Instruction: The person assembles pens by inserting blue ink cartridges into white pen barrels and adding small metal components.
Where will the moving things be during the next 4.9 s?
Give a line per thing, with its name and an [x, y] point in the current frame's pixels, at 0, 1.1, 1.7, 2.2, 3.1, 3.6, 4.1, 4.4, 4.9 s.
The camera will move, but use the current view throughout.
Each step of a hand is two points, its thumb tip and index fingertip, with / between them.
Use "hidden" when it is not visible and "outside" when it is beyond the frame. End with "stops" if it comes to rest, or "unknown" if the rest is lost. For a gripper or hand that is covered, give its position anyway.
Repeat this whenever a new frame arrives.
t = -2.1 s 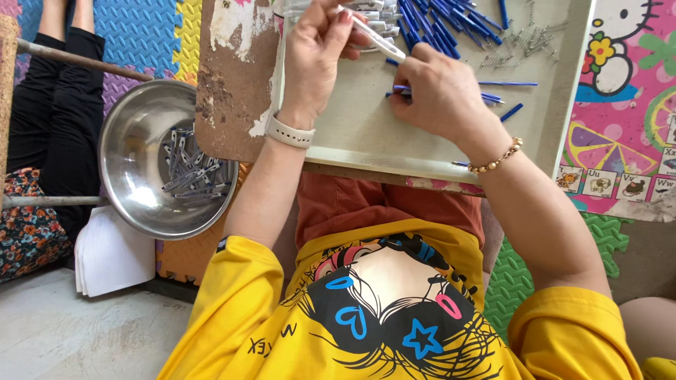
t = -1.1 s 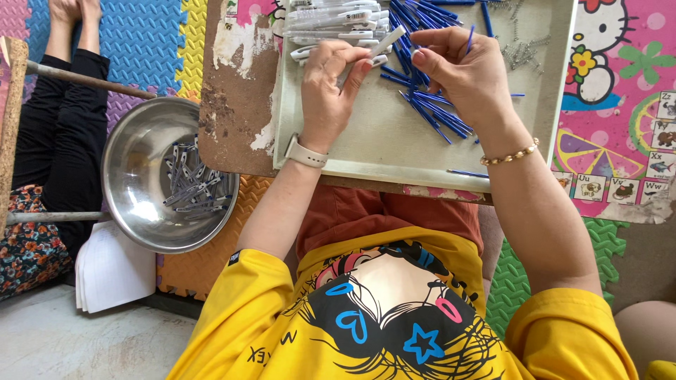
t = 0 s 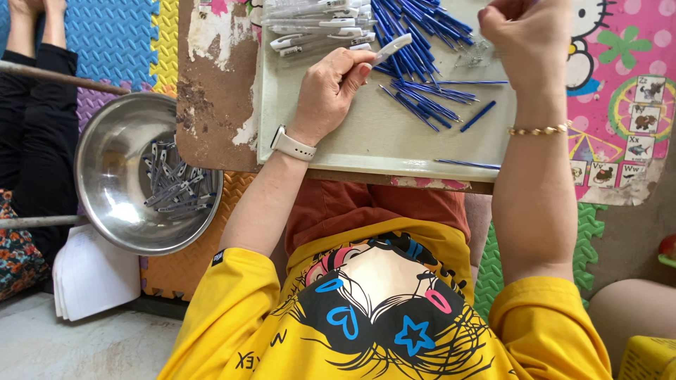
white pen barrel: [381, 54] [381, 53] [384, 56] [385, 64] [350, 22] [369, 35] [380, 50] stops
thin blue ink cartridge: hidden [497, 18] [472, 27] [482, 23] hidden hidden hidden hidden hidden
thick blue plastic tube: hidden hidden hidden hidden hidden [420, 33] [437, 11] [449, 5] [436, 17]
left hand: [368, 66]/[376, 59] [365, 65]/[377, 60] [369, 69]/[378, 60] [373, 74]/[382, 64] [344, 48]/[349, 39] [357, 58]/[365, 46] [369, 67]/[378, 56] stops
right hand: [487, 16]/[490, 20] [432, 16]/[432, 13] [421, 21]/[414, 27] outside [382, 71]/[395, 53] [413, 41]/[412, 28] [441, 15]/outside outside [439, 6]/[455, 1]

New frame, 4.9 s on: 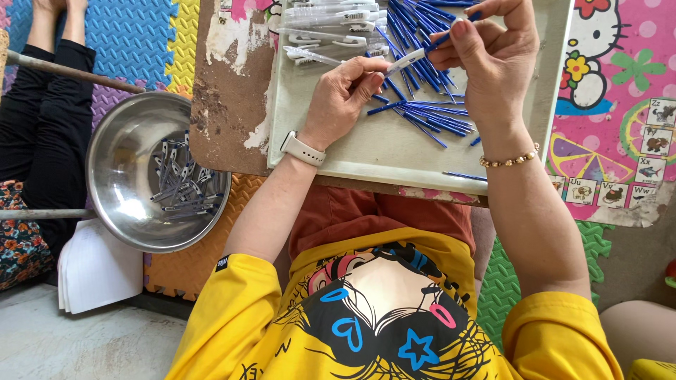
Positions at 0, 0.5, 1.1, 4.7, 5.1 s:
thick blue plastic tube: [452, 33] [466, 22] hidden hidden hidden
left hand: [382, 78]/[391, 68] [375, 73]/[386, 70] [382, 82]/[392, 79] [369, 59]/[383, 63] [380, 80]/[391, 71]
right hand: [455, 23]/[471, 18] [475, 16]/[487, 11] [424, 33]/[430, 50] unknown

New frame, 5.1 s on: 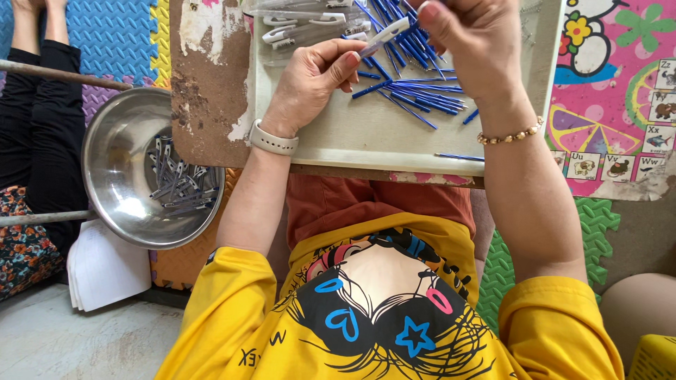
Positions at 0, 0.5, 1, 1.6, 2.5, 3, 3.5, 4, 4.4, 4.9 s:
white pen barrel: [377, 41] [372, 44] [377, 46] [375, 41] [105, 97] hidden hidden hidden hidden hidden
thin blue ink cartridge: hidden hidden hidden hidden hidden hidden [431, 17] [411, 36] outside [411, 21]
left hand: [356, 60]/[370, 49] [351, 60]/[366, 49] [358, 62]/[373, 49] [359, 59]/[371, 49] [132, 127]/[125, 115] [146, 135]/[144, 127] [335, 63]/[321, 53] [347, 52]/[355, 47] [349, 58]/[360, 56] [345, 56]/[357, 53]
right hand: [423, 7]/[417, 11] outside outside/[436, 10] [406, 5]/[408, 16] [383, 44]/[384, 41] [391, 40]/[391, 37] [416, 14]/[413, 13] [396, 27]/[398, 27] [416, 6]/outside [430, 17]/[414, 19]

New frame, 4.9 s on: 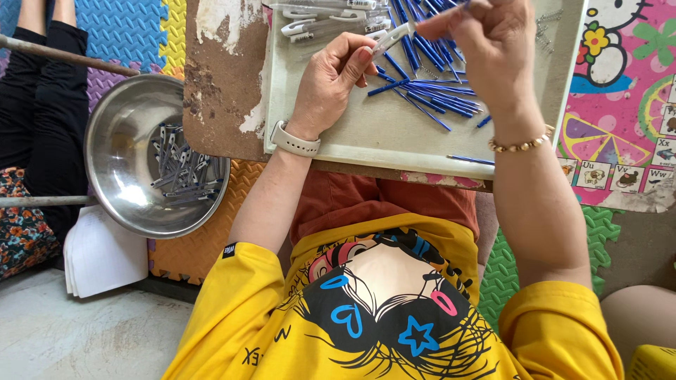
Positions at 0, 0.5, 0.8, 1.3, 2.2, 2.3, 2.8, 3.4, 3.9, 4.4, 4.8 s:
white pen barrel: [382, 43] [381, 45] [383, 47] [384, 48] [387, 57] [384, 50] [366, 26] [376, 41] [385, 51] stops
thin blue ink cartridge: [434, 23] [428, 41] [488, 14] [472, 19] [459, 18] [437, 21] hidden hidden hidden hidden hidden
thick blue plastic tube: hidden hidden hidden hidden hidden hidden [414, 53] [436, 16] [434, 16] [415, 27] hidden
left hand: [368, 53]/[379, 51] [367, 53]/[377, 52] [368, 55]/[379, 54] [369, 56]/[380, 54] [375, 61]/[385, 59] [369, 58]/[381, 55] [351, 43]/[363, 41] [363, 52]/[374, 49] [371, 58]/[381, 53] stops
right hand: [456, 19]/[440, 19] [432, 61]/[441, 62] [439, 13]/[436, 9] [412, 23]/[420, 22] [430, 24]/outside [424, 33]/outside [406, 56]/[418, 45] [439, 11]/[433, 12] [429, 13]/[440, 13] [420, 15]/[415, 16] [411, 24]/[407, 24]

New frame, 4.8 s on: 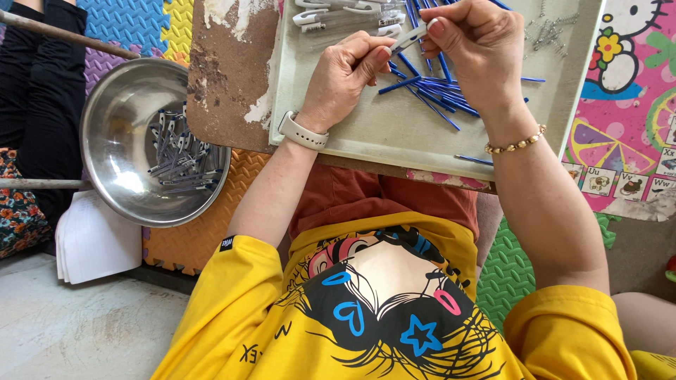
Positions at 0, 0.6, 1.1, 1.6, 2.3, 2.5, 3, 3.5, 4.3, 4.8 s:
white pen barrel: [399, 44] [400, 45] [401, 45] [149, 128] hidden hidden hidden hidden hidden hidden
white pen barrel: hidden hidden hidden hidden [370, 37] [373, 38] [376, 35] [383, 32] [389, 42] [389, 41]
left hand: [387, 52]/[399, 46] [388, 53]/[401, 46] [385, 54]/[398, 46] [152, 140]/[157, 133] [349, 49]/[342, 41] [370, 50]/[359, 35] [374, 41]/[361, 39] [376, 36]/[366, 36] [382, 44]/[373, 43] [382, 44]/[374, 43]
right hand: [428, 19]/[424, 19] [431, 18]/[432, 23] [431, 16]/[431, 21] [391, 70]/[396, 63] [432, 49]/[445, 40] [420, 63]/[430, 54] [408, 54]/[419, 50] [503, 60]/[514, 50] [504, 30]/[495, 23] [506, 21]/[498, 14]

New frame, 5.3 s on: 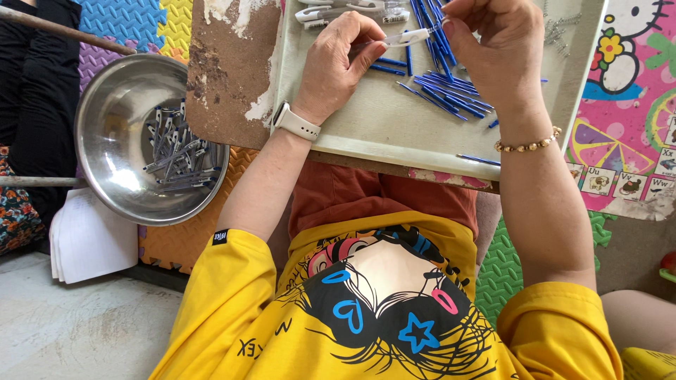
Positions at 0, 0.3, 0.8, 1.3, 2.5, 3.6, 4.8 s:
white pen barrel: [395, 40] [396, 40] [392, 29] stops
thin blue ink cartridge: hidden hidden hidden [436, 42] [442, 12] hidden hidden
left hand: [385, 41]/[380, 42] [385, 41]/[381, 40] [376, 36]/[382, 38] [372, 29]/[378, 35] stops
right hand: [448, 22]/[447, 14] [440, 16]/[451, 13] [445, 16]/[447, 7] [421, 40]/[434, 31] outside/[465, 2] [409, 55]/[404, 23] [403, 112]/[407, 98]

